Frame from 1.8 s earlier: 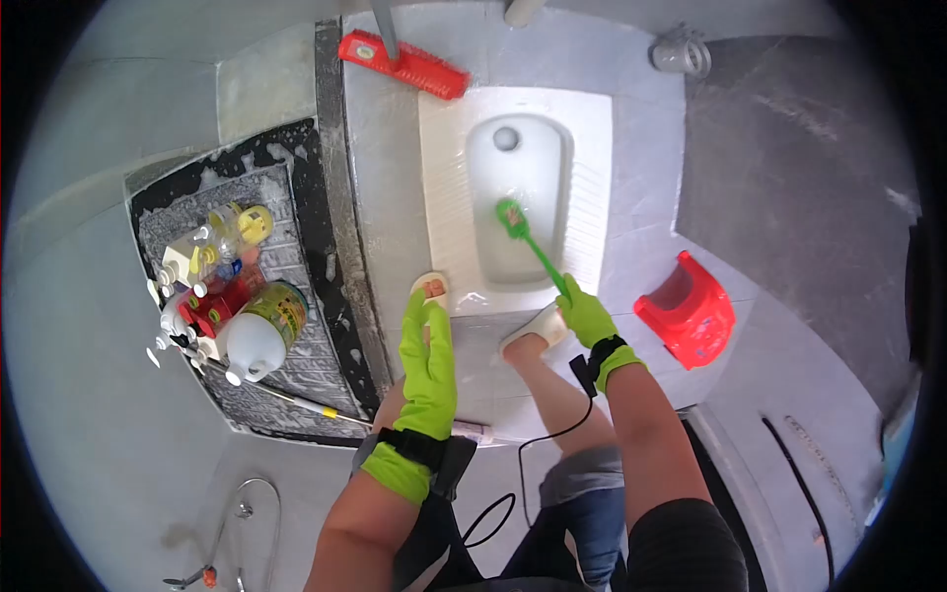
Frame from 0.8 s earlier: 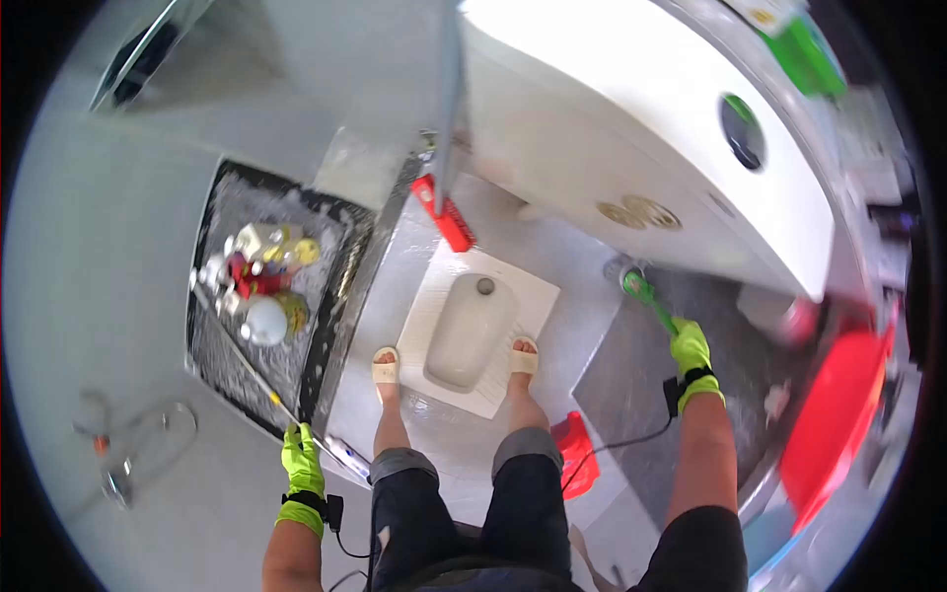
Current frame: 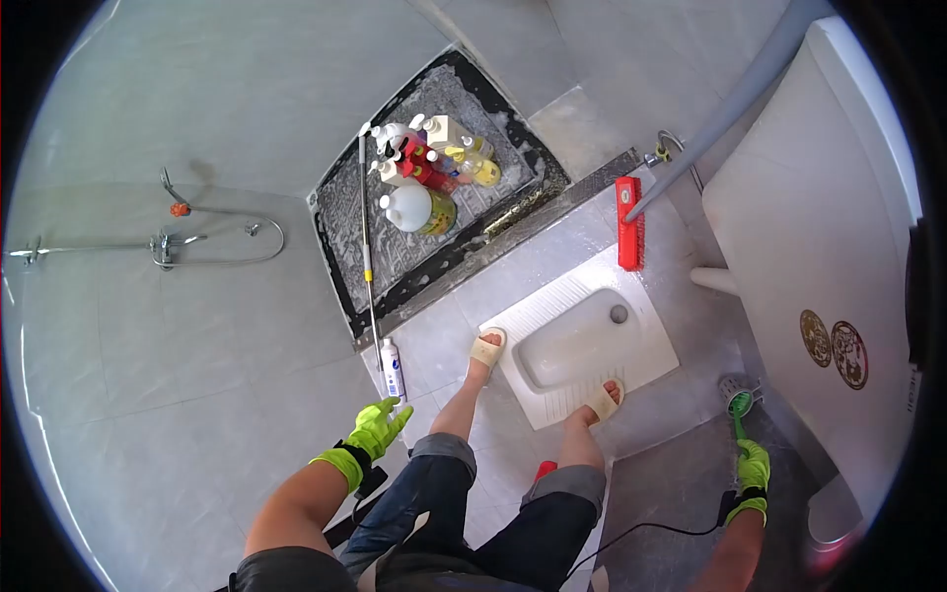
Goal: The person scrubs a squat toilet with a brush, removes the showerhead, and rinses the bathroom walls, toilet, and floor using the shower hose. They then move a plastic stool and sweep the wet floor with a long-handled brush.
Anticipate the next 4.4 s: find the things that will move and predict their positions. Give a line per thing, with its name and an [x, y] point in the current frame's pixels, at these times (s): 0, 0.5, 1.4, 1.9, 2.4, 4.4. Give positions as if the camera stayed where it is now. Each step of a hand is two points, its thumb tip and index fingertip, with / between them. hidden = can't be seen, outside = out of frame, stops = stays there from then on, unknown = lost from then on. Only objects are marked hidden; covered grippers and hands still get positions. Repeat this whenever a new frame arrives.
green toilet brush: [738, 417] [728, 422] [650, 474] hidden hidden hidden
left hand: [409, 414]/[396, 401] [369, 404]/[362, 394] [340, 417]/[355, 436] [182, 357]/[190, 356] [90, 394]/[78, 403] unknown
right hand: [738, 457]/[738, 443] [707, 458]/[719, 432] [654, 385]/[658, 368] [319, 258]/[333, 245] [207, 217]/[215, 208] unknown

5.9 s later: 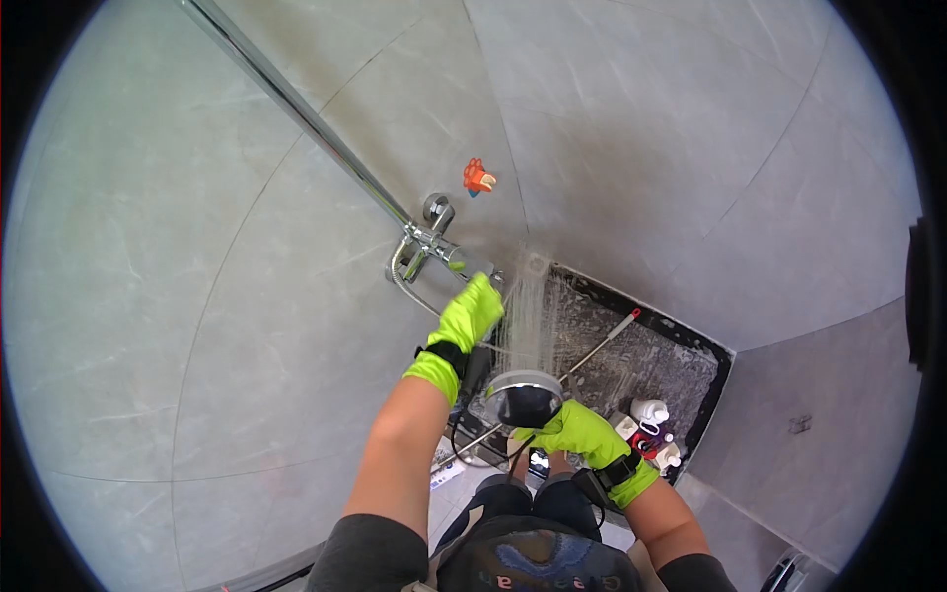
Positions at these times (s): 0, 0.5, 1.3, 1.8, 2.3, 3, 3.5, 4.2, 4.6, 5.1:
chrome handheld showerhead: [524, 401] [468, 396] [453, 351] [357, 372] [318, 413] [303, 411] [311, 418] [288, 398] [277, 402] [274, 408]
metal shower hose: [438, 312] [504, 363] [474, 334] [477, 343] [428, 359] [428, 356] [416, 357] [422, 342] [416, 345] [408, 356]
chrome faucet lever: [476, 271] [468, 266] [468, 266] [468, 266] [443, 258] [456, 259] [452, 256] hidden hidden [442, 270]
left hand: [488, 306]/[493, 290] [467, 304]/[490, 308] [436, 356]/[452, 337] [411, 383]/[421, 367] [372, 426]/[366, 408] [353, 426]/[357, 414] [355, 427]/[360, 416] [351, 407]/[358, 397] [348, 412]/[352, 400] [340, 415]/[343, 401]
right hand: [535, 447]/[538, 441] [492, 438]/[511, 430] [486, 420]/[500, 410] [477, 327]/[494, 276] [451, 252]/[451, 266] [451, 276]/[461, 268] [467, 266]/[465, 251] [414, 232]/[430, 240] [417, 224]/[425, 246] [414, 247]/[432, 241]

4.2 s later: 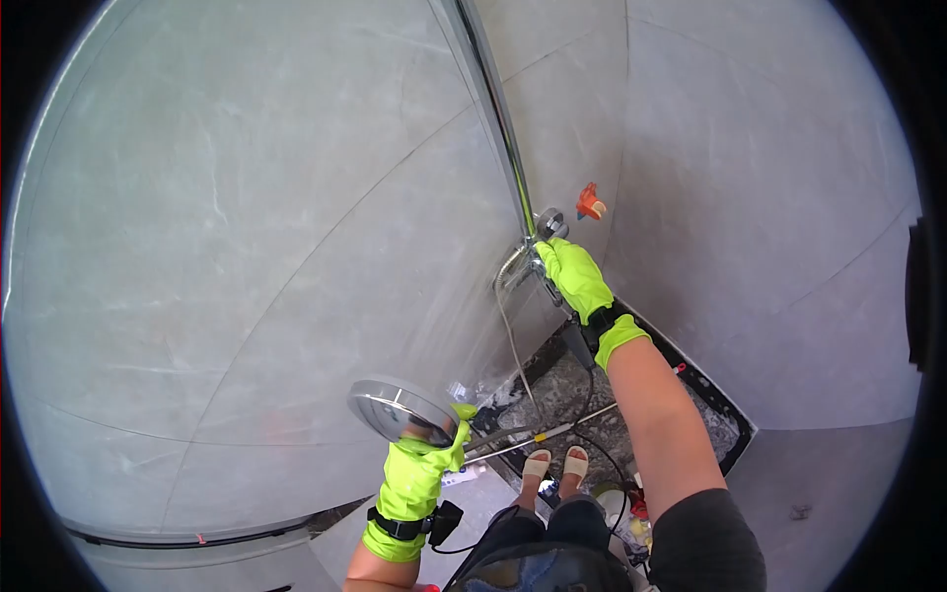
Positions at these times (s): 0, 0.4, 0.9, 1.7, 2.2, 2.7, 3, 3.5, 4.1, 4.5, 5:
chrome handheld showerhead: [405, 414] [402, 415] [391, 421] [397, 425] [388, 421] [385, 422] [391, 425] [301, 428] [488, 220] hidden hidden
metal shower hose: [516, 360] [503, 366] [487, 374] [482, 364] [477, 369] [473, 365] [467, 371] [476, 357] [559, 478] [707, 430] [726, 470]
left hand: [461, 427]/[466, 416] [453, 431]/[457, 417] [443, 432]/[446, 417] [442, 437]/[443, 422] [440, 436]/[443, 421] [429, 437]/[432, 424] [432, 441]/[434, 426] [351, 426]/[380, 386] [587, 342]/[566, 285] [369, 375]/[365, 355] [352, 366]/[327, 342]
right hand: [542, 245]/[550, 257] [549, 238]/[545, 262] [537, 261]/[554, 260] [545, 240]/[547, 261] [537, 254]/[546, 251] [542, 253]/[554, 250] [541, 246]/[548, 255] [491, 411]/[498, 365] [576, 370]/[580, 323] unknown

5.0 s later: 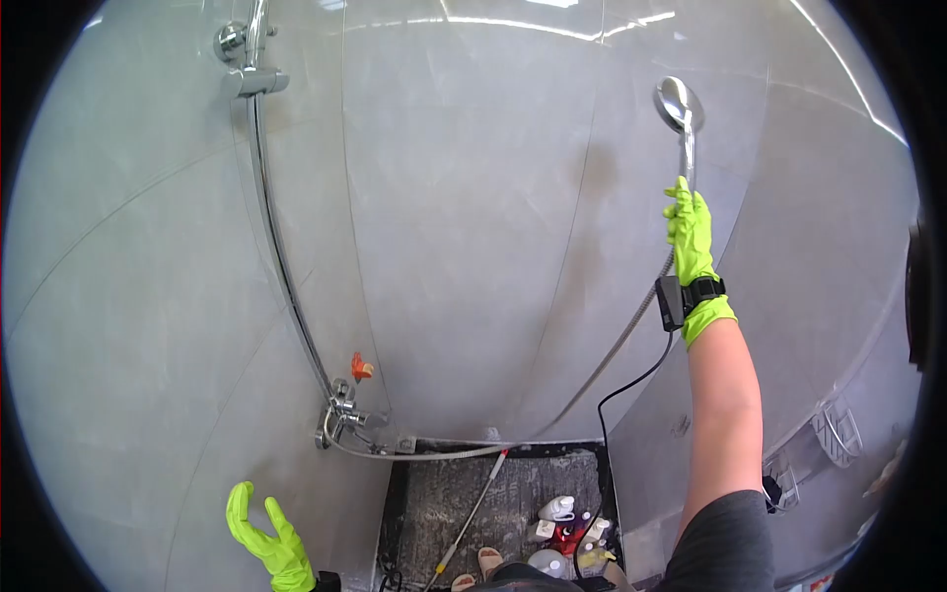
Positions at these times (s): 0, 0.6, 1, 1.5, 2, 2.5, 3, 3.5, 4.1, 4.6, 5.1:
chrome handheld showerhead: [681, 115] [515, 61] [450, 199] [600, 243] [646, 271] [682, 313] [714, 329] [708, 349] [713, 386] [721, 374] [706, 388]
metal shower hose: [547, 425] [528, 395] [480, 340] [514, 407] [512, 444] [526, 455] [569, 489] [570, 408] [543, 419] [622, 425] [491, 416]
left hand: [267, 505]/[241, 490] [213, 423]/[177, 401] [200, 402]/[159, 373] [197, 403]/[159, 375] [202, 405]/[162, 376] [211, 414]/[174, 381] [428, 427]/[420, 396] [657, 408]/[652, 395] [654, 425]/[651, 427] [673, 427]/[666, 433] [635, 420]/[632, 417]
right hand: [682, 181]/[668, 195] [526, 91]/[515, 106] [500, 224]/[507, 232] [610, 285]/[608, 295] [642, 319]/[637, 330] [672, 366]/[667, 376] [692, 379]/[679, 384] [679, 376]/[671, 371] [687, 381]/[684, 389] [697, 377]/[683, 380] [673, 368]/[672, 380]

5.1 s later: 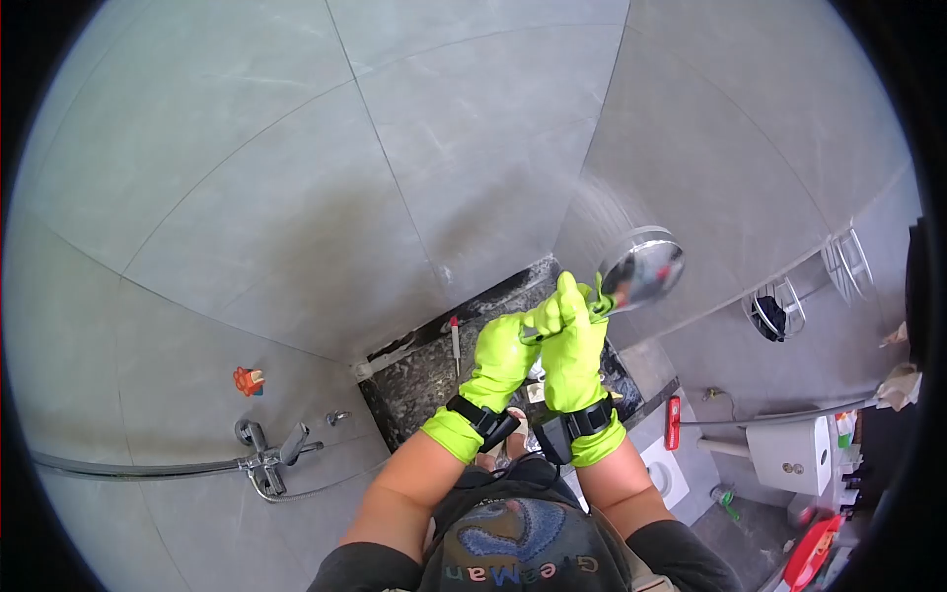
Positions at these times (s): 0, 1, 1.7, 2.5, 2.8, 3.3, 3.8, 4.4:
chrome handheld showerhead: [638, 274] [661, 248] [634, 241] [637, 238] [626, 243] [597, 244] [620, 258] [565, 233]
metal shower hose: [329, 485] [309, 494] [306, 487] [324, 452] [309, 482] [318, 479] [328, 476] [303, 487]
left hand: [541, 332]/[537, 327] [558, 328]/[541, 299] [546, 323]/[540, 320] [551, 318]/[534, 316] [546, 335]/[537, 327] [532, 320]/[527, 311] [522, 310]/[516, 305] [521, 331]/[509, 327]
right hand: [563, 284]/[568, 303] [615, 242]/[606, 267] [595, 243]/[591, 272] [589, 241]/[585, 259] [590, 251]/[588, 273] [552, 258]/[546, 273] [561, 263]/[556, 270] [540, 277]/[536, 269]

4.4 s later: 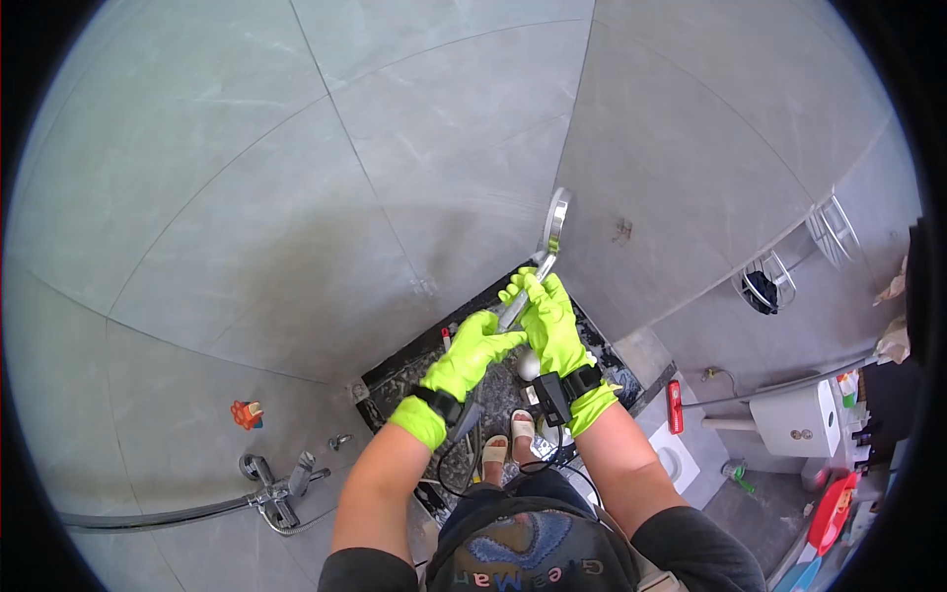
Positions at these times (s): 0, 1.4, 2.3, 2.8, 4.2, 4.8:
chrome handheld showerhead: [553, 232] [573, 218] [591, 229] [543, 200] [674, 346] [705, 450]
metal shower hose: [318, 518] [338, 493] [346, 486] [341, 483] [489, 392] [482, 396]
left hand: [519, 335]/[506, 332] [520, 313]/[519, 307] [504, 309]/[493, 296] [516, 303]/[505, 296] [420, 273]/[420, 269] [509, 239]/[506, 251]
right hand: [533, 279]/[528, 271] [523, 253]/[528, 258] [535, 250]/[538, 252] [508, 242]/[513, 242] [643, 358]/[652, 354] [680, 472]/[690, 468]

